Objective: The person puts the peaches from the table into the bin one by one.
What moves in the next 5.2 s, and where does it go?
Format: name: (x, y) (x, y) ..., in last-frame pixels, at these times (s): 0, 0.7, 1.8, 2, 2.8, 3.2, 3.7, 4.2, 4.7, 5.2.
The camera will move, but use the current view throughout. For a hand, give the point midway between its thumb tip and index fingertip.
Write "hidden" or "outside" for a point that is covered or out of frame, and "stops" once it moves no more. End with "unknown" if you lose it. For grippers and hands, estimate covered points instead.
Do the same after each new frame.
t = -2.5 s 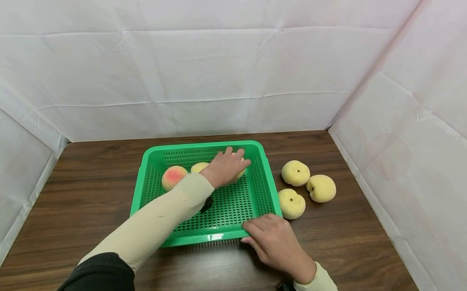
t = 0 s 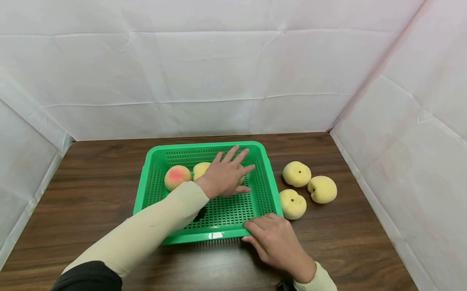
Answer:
left hand: (254, 177) (242, 176) (199, 207) (196, 215) (191, 235) stops

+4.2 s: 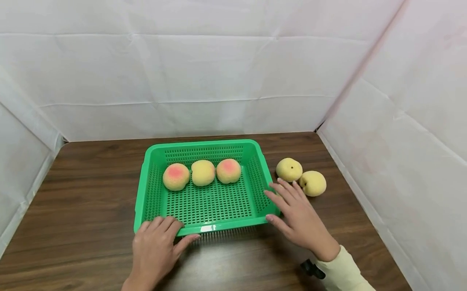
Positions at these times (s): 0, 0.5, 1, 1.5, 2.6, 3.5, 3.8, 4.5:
right hand: (265, 201) (294, 179) (307, 173) (303, 175) (304, 174) (308, 174) (309, 174) (309, 169)

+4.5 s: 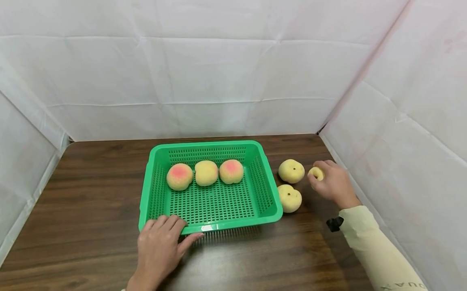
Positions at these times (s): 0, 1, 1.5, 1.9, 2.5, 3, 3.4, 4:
yellow peach: (320, 177) (310, 173) (302, 171) (299, 170) (288, 168) (276, 169) (264, 170) (250, 172)
right hand: (311, 170) (300, 166) (294, 163) (290, 162) (279, 162) (266, 163) (254, 167) (240, 170)

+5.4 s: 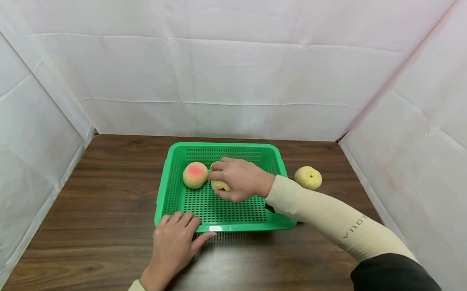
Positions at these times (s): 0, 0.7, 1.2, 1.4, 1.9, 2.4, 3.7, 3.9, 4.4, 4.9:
yellow peach: (223, 184) (202, 189) (193, 197) (191, 199) hidden hidden hidden hidden hidden (195, 205)
right hand: (217, 185) (197, 195) (187, 203) (186, 205) (183, 210) (185, 216) (184, 215) (186, 214) (187, 212) (190, 207)

